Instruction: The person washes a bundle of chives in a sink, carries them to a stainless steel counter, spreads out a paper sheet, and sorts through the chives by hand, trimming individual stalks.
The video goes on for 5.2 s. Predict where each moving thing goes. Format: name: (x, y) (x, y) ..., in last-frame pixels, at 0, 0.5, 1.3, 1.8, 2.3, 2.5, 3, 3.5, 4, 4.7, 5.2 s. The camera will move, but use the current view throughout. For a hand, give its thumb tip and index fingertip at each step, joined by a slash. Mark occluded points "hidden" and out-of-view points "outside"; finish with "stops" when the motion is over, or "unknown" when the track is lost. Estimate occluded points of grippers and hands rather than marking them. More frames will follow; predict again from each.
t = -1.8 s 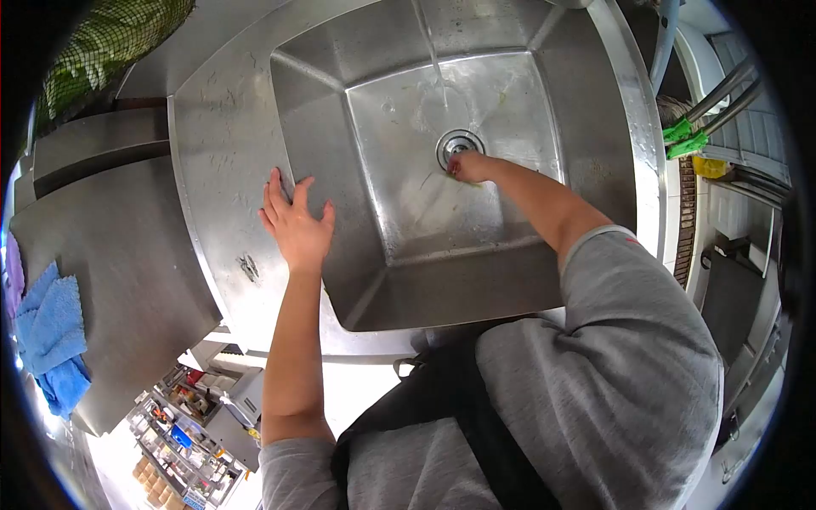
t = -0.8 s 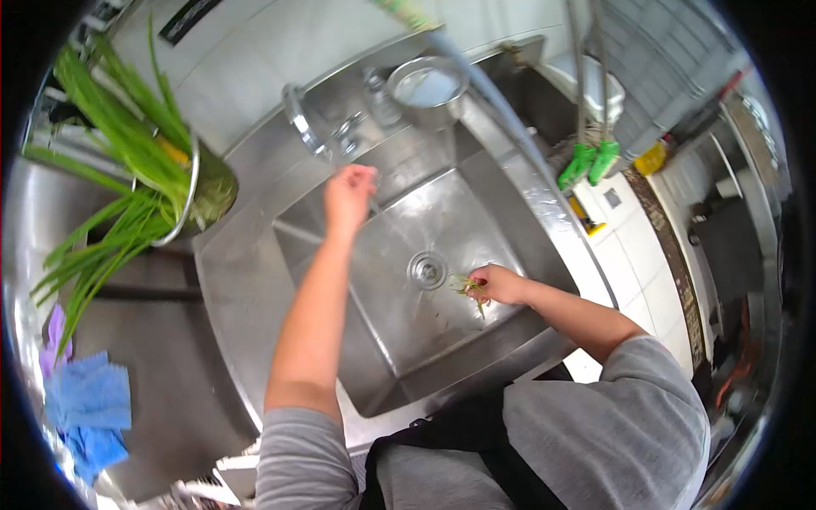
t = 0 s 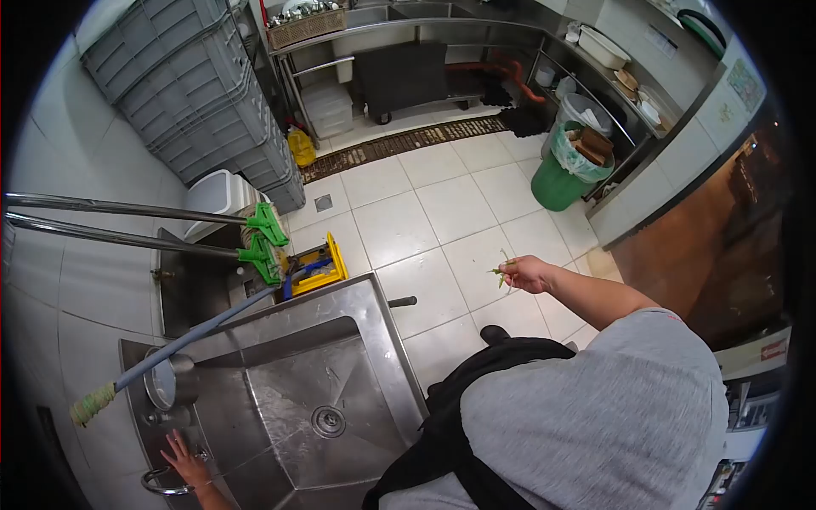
small clump of chive scraps: (502, 272) (499, 287) (589, 107) hidden hidden hidden hidden hidden hidden hidden hidden
left hand: (199, 456)/(180, 438) (218, 434)/(193, 434) (354, 400)/(337, 410) (375, 460)/(373, 468) (414, 502)/(394, 506) outside outside unknown
right hand: (499, 266)/(499, 268) (507, 271)/(506, 274) (630, 87)/(631, 86) (575, 143)/(573, 141) (423, 262)/(431, 260) (327, 353)/(322, 353) unknown

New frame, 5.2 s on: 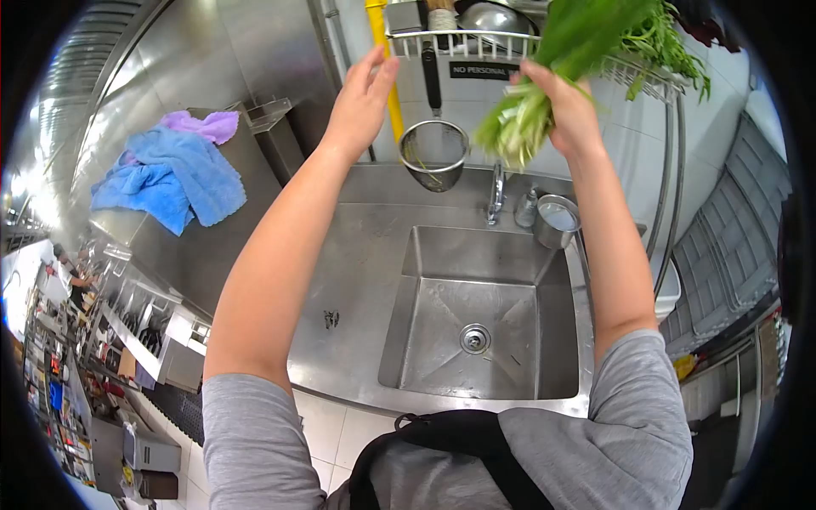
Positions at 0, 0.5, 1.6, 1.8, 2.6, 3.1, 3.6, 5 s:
bundle of green chives: (558, 66) (580, 278) (442, 295) (365, 368) outside (176, 503) (148, 462) (137, 492)
left hand: (392, 62)/(386, 50) (430, 165)/(432, 165) (442, 361)/(441, 356) (387, 417)/(382, 412) outside outside/(176, 504) (132, 475)/(123, 473) unknown
right hand: (524, 73)/(524, 67) (559, 293)/(567, 286) (456, 346)/(441, 326) (395, 412)/(372, 398) outside outside (173, 486)/(170, 484) outside/(156, 508)

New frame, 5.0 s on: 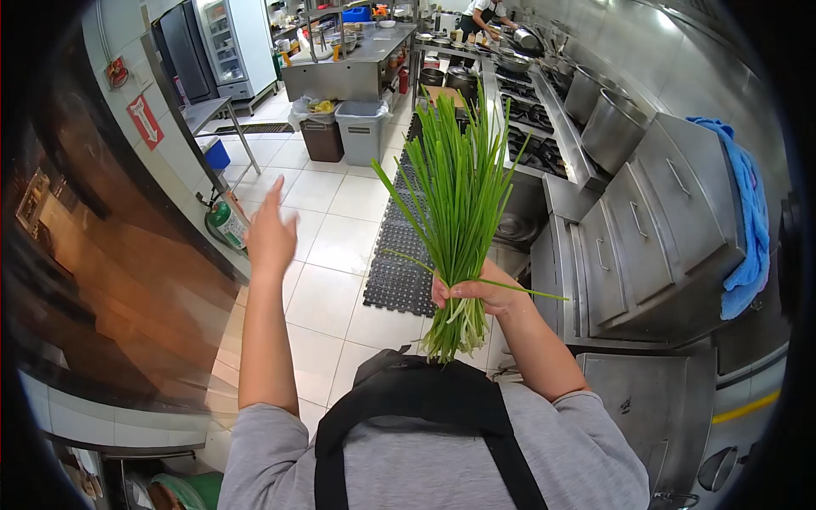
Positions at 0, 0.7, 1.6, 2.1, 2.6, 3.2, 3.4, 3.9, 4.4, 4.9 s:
bundle of green chives: (459, 236) (436, 241) (435, 250) (441, 249) (458, 245) (436, 231) (374, 235) (290, 250) (297, 246) (305, 235)
left hand: (286, 200)/(282, 193) (374, 198)/(368, 165) (351, 181)/(339, 144) (358, 188)/(355, 177) (298, 270)/(300, 274) (338, 295)/(324, 260) (381, 280)/(371, 248) (297, 244)/(318, 229) (278, 231)/(293, 215) (284, 210)/(291, 208)
right hand: (453, 298)/(438, 273) (429, 304)/(424, 289) (433, 314)/(422, 295) (436, 311)/(427, 293) (450, 300)/(441, 283) (426, 276)/(421, 263) (370, 274)/(365, 259) (312, 285)/(304, 229) (352, 201)/(347, 191) (496, 321)/(488, 322)

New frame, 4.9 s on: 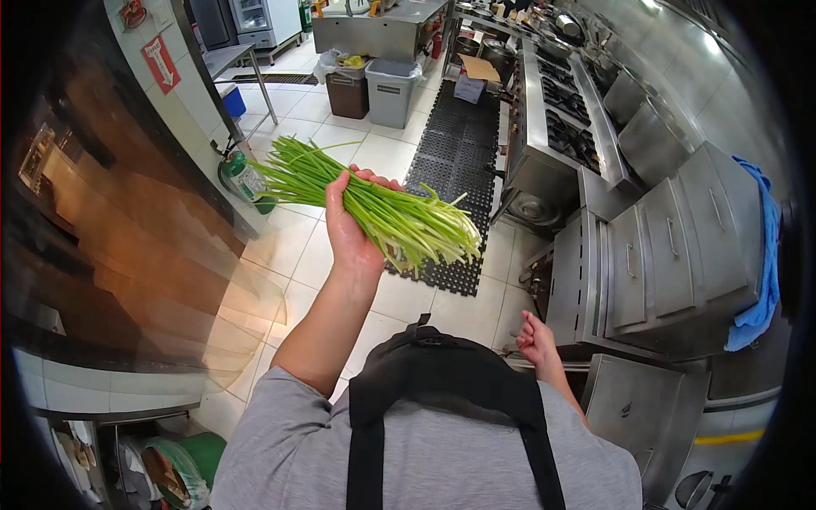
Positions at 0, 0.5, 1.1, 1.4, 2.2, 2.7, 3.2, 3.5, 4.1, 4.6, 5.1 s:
bundle of green chives: (370, 207) (373, 191) (470, 193) (550, 225) (591, 379) (571, 360) (472, 288) (447, 214) (412, 168) (429, 149) (426, 138)
left hand: (347, 173)/(355, 172) (367, 160)/(378, 168) (467, 160)/(475, 166) (561, 196)/(563, 206) (614, 368)/(608, 377) (590, 348)/(585, 354) (492, 278)/(491, 283) (466, 214)/(466, 218) (423, 157)/(427, 166) (434, 132)/(442, 139) (432, 122)/(434, 126)
right hand: (530, 312)/(522, 312) (492, 278)/(490, 267) (522, 276)/(525, 269) (570, 308)/(573, 309) (546, 445)/(552, 445) (546, 441)/(549, 436) (501, 387)/(506, 375) (477, 320)/(473, 316) (450, 241)/(455, 243) (516, 212)/(511, 207) (506, 191)/(508, 180)

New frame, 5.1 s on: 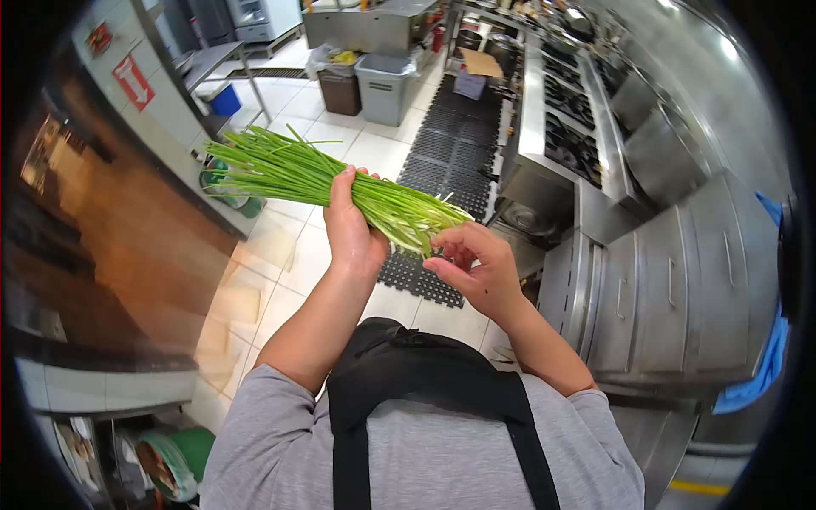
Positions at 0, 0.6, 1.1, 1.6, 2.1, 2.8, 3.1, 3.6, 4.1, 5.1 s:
bundle of green chives: (342, 189) (268, 124) (296, 75) (281, 49) (260, 31) (236, 22) (235, 18) (242, 4) (244, 3) outside
left hand: (347, 168)/(354, 171) (271, 112)/(277, 114) (300, 68)/(305, 71) (284, 44)/(286, 46) (263, 27)/(266, 28) (235, 20)/(239, 20) (235, 17)/(238, 17) (239, 3)/(241, 2) (240, 0)/(242, 0) outside
right hand: (431, 261)/(435, 245) (319, 146)/(317, 137) (337, 86)/(337, 80) (318, 43)/(319, 39) (284, 28)/(286, 25) (257, 16)/(258, 14) (252, 13)/(253, 11) (252, 0)/outside outside outside

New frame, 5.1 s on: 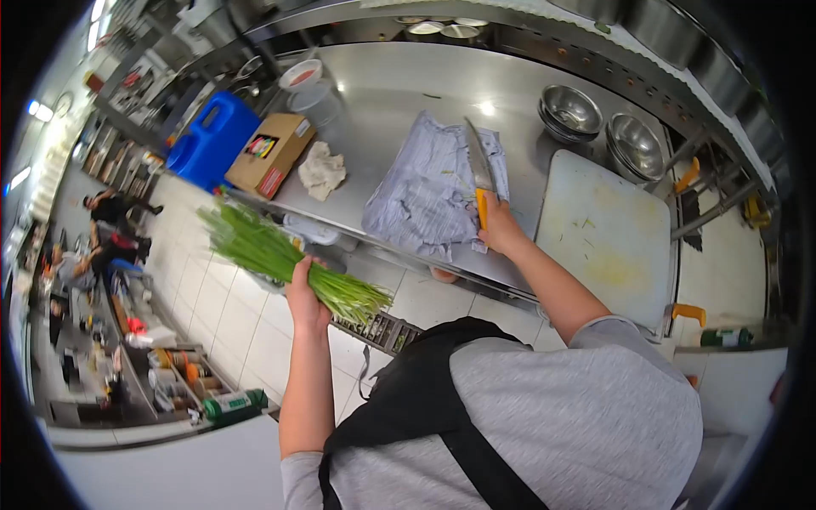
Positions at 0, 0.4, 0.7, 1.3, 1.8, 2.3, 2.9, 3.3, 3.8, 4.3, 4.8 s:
bundle of green chives: (296, 263) (378, 168) (398, 172) (352, 191) (328, 190) (222, 225) (200, 240) (157, 305) (137, 375) (143, 426) (147, 433)
knife with orange handle: (481, 178) (571, 204) (615, 247) (640, 224) (640, 224) (640, 224) hidden hidden hidden hidden hidden
crumpled printed paper sheet: (433, 186) (433, 186) (433, 186) (427, 190) (397, 186) (251, 183) (216, 190) (160, 261) (127, 335) (129, 390) (134, 402)
loose chive trimmings: hidden (461, 193) (461, 193) (461, 193) (444, 176) hidden hidden hidden hidden hidden hidden
left hand: (306, 259)/(312, 258) (394, 171)/(393, 174) (409, 173)/(409, 177) (363, 184)/(367, 188) (344, 192)/(340, 193) (238, 218)/(236, 221) (209, 230)/(210, 233) (163, 297)/(163, 299) (135, 369)/(137, 371) (140, 422)/(142, 424) (144, 428)/(147, 432)
right hand: (482, 230)/(489, 198) (564, 240)/(575, 210) (596, 288)/(613, 264) (537, 205)/(536, 205) (413, 168)/(414, 170) (289, 192)/(285, 180) (251, 183)/(247, 178) (184, 236)/(182, 235) (123, 303)/(121, 303) (115, 371)/(112, 370) (120, 392)/(120, 392)

